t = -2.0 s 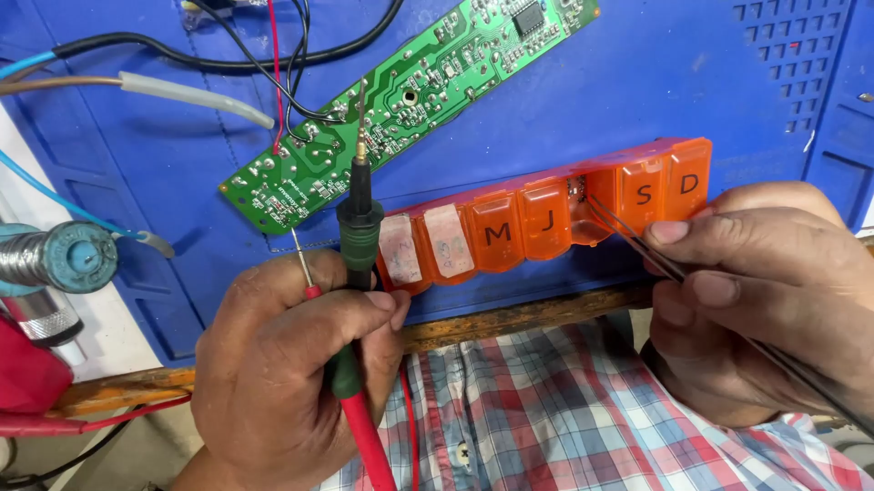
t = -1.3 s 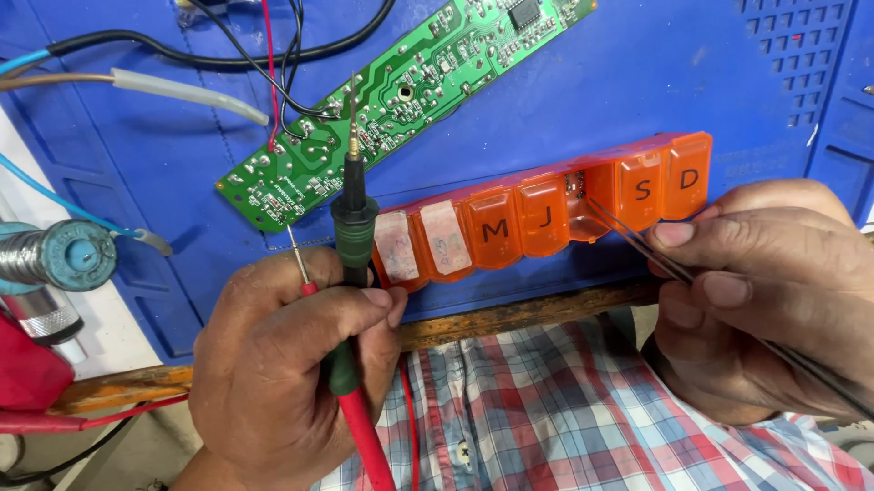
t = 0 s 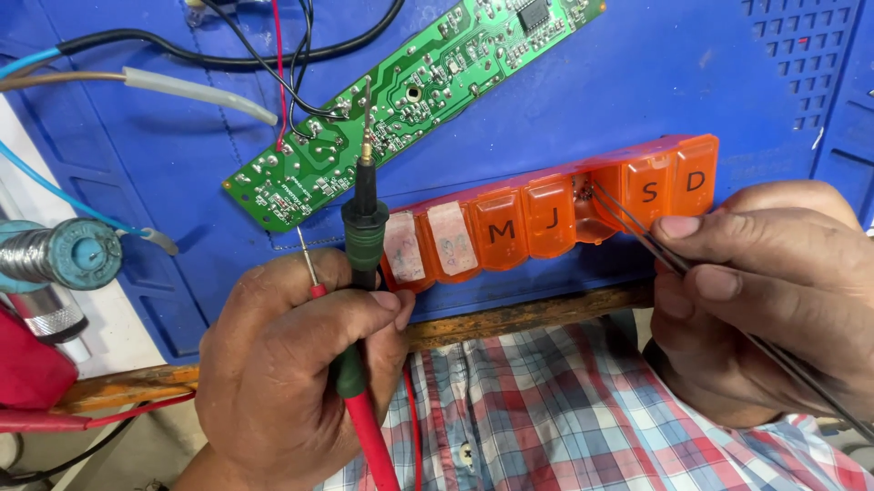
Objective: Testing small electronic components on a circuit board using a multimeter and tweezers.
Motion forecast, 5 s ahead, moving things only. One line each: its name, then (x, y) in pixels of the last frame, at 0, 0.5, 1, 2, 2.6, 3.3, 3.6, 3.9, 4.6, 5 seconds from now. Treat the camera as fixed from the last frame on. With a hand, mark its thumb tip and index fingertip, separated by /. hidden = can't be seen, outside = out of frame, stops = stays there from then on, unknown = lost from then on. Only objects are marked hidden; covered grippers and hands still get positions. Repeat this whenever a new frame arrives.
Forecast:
metal tweezers: (737, 325) (738, 318) (740, 308) (740, 305) (741, 302) (741, 299) (743, 298) (744, 296) (752, 287) (747, 274)
right hand: (672, 288)/(706, 277) (670, 271)/(705, 269) (687, 260)/(716, 268) (686, 254)/(713, 260) (682, 246)/(704, 256) (680, 244)/(712, 258) (681, 244)/(706, 253) (682, 243)/(711, 254) (680, 238)/(727, 251) (696, 237)/(743, 242)

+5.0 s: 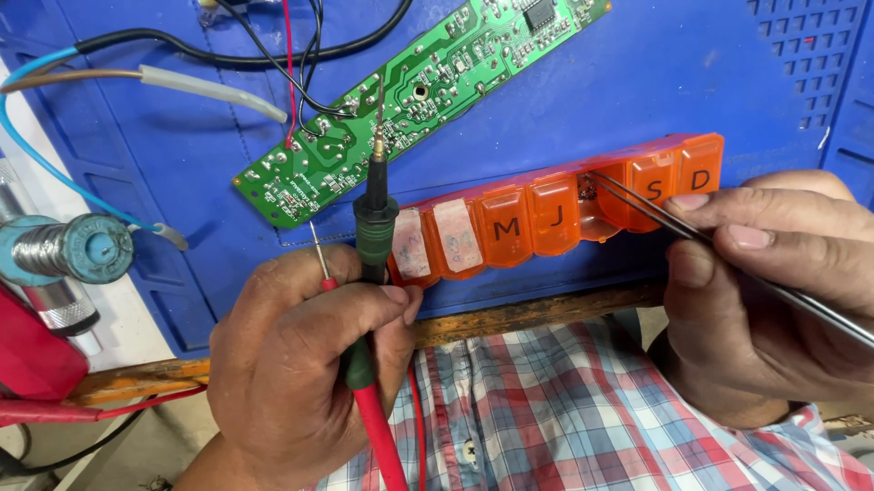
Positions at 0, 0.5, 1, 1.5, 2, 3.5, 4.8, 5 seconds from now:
metal tweezers: (748, 274) (748, 279) (746, 279) (743, 279) (745, 283) (757, 282) (754, 333) (755, 336)
black multimeter probe: (374, 258) (375, 258) (375, 259) (375, 265) (382, 266) (372, 255) (349, 247) (350, 248)
tiny electronic component: hidden hidden hidden hidden hidden (586, 214) (629, 251) (629, 251)
left hand: (406, 294)/(386, 295) (406, 299)/(387, 293) (404, 299)/(386, 297) (399, 311)/(389, 297) (405, 295)/(391, 302) (393, 300)/(385, 292) (395, 289)/(370, 285) (392, 285)/(372, 288)
right hand: (697, 237)/(744, 242) (684, 234)/(727, 247) (695, 242)/(741, 249) (696, 252)/(738, 259) (693, 256)/(733, 260) (749, 289)/(796, 280) (708, 288)/(739, 313) (700, 295)/(733, 318)

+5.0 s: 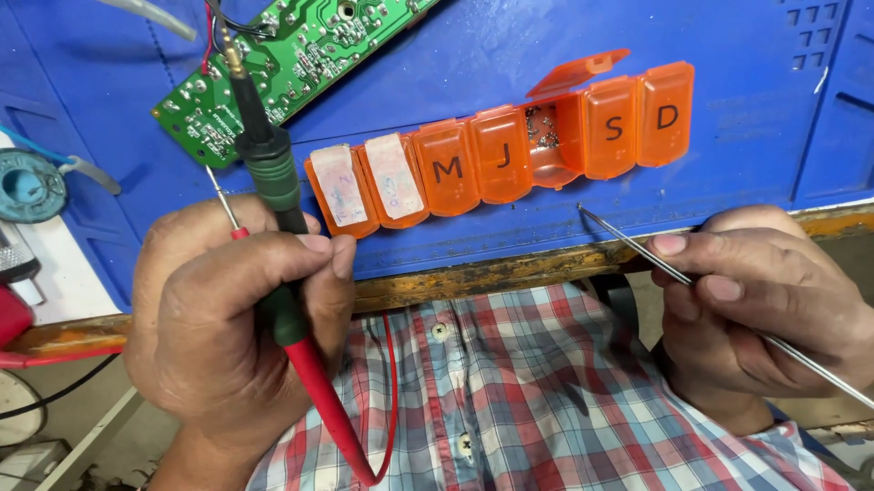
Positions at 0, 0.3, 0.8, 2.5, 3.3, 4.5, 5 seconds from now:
metal tweezers: (733, 312) (724, 309) (730, 312) (777, 93) stops
red multimeter probe: (295, 338) (298, 340) (297, 341) (496, 420) (517, 333) (524, 325) (521, 322)
black multimeter probe: (283, 202) (288, 203) (285, 206) (564, 310) (703, 272) (681, 277) (682, 281)
tiny electronic component: (580, 206) (575, 201) (562, 212) stops
left hand: (331, 244)/(308, 246) (334, 245)/(311, 246) (332, 243)/(310, 248) (557, 380)/(551, 366) (553, 288)/(551, 264) (551, 274)/(549, 257) (553, 278)/(547, 256)
right hand: (679, 270)/(711, 293) (676, 269)/(701, 288) (684, 271)/(708, 298) (786, 141)/(782, 75) (666, 272)/(663, 223) (644, 276)/(646, 234) (644, 277)/(644, 238)

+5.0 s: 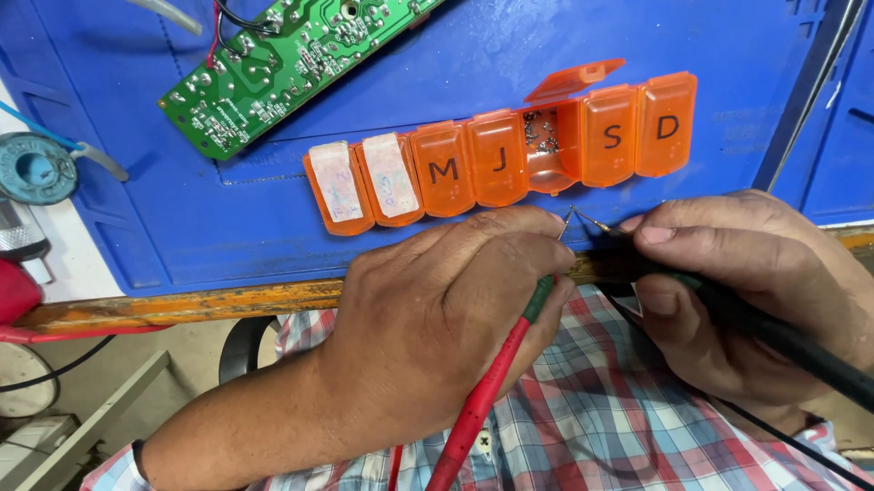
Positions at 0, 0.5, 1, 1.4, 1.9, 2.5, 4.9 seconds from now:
left hand: (562, 274)/(558, 251) (564, 273)/(558, 247) (565, 272)/(560, 252) (566, 268)/(560, 252) (566, 271)/(562, 254) (568, 269)/(562, 254) (563, 296)/(511, 283)

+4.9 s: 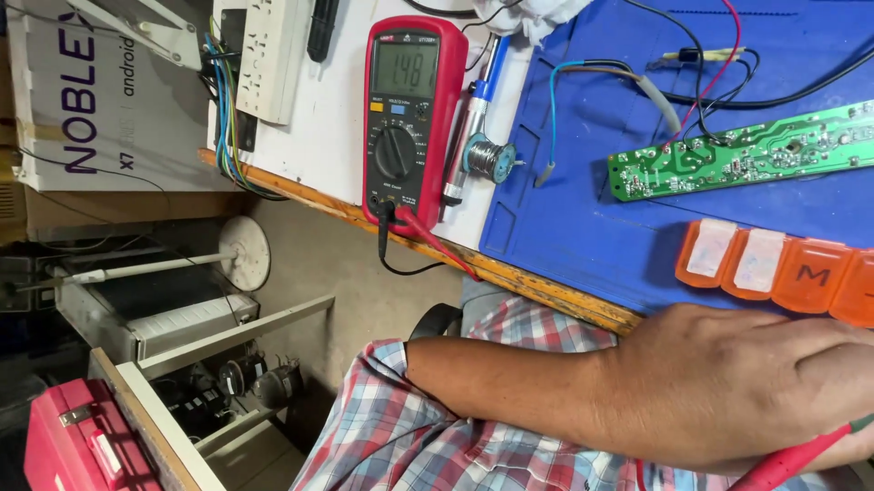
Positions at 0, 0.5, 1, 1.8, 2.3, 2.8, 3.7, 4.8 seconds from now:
red multimeter probe: (844, 430) (831, 411) (836, 410) (856, 414) (837, 408) (827, 416) outside outside
black multimeter probe: hidden outside outside outside outside outside outside (801, 433)
left hand: outside/(819, 383) outside outside outside outside outside (868, 465)/(792, 466) (826, 404)/outside

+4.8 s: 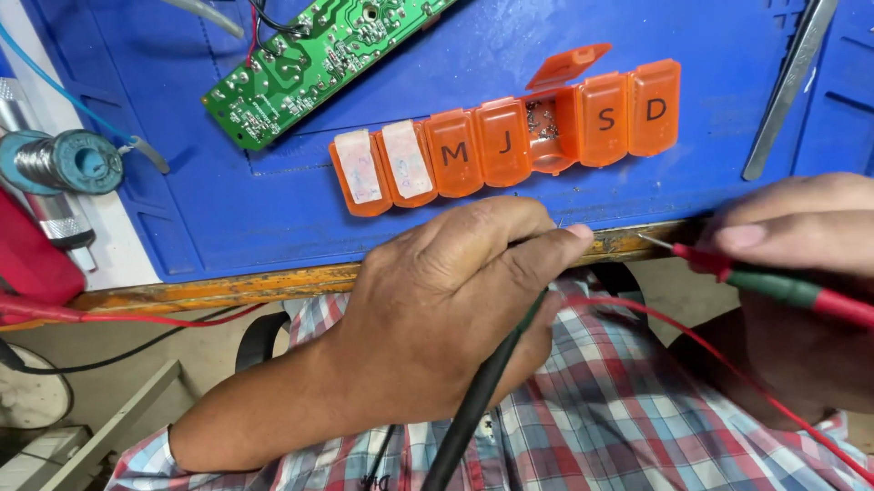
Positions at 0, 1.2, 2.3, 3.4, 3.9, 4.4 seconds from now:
red multimeter probe: (817, 299) (716, 258) (712, 256) hidden hidden (700, 230)
black multimeter probe: (523, 325) (529, 287) (529, 284) (526, 311) (534, 280) (517, 276)
left hand: (537, 278)/(577, 227) (550, 263)/(557, 228) (551, 257)/(559, 225) (556, 262)/(552, 224) (554, 258)/(552, 223) (549, 248)/(552, 217)
right hand: (709, 252)/(708, 233) (649, 242)/(642, 217) (647, 240)/(645, 216) unknown

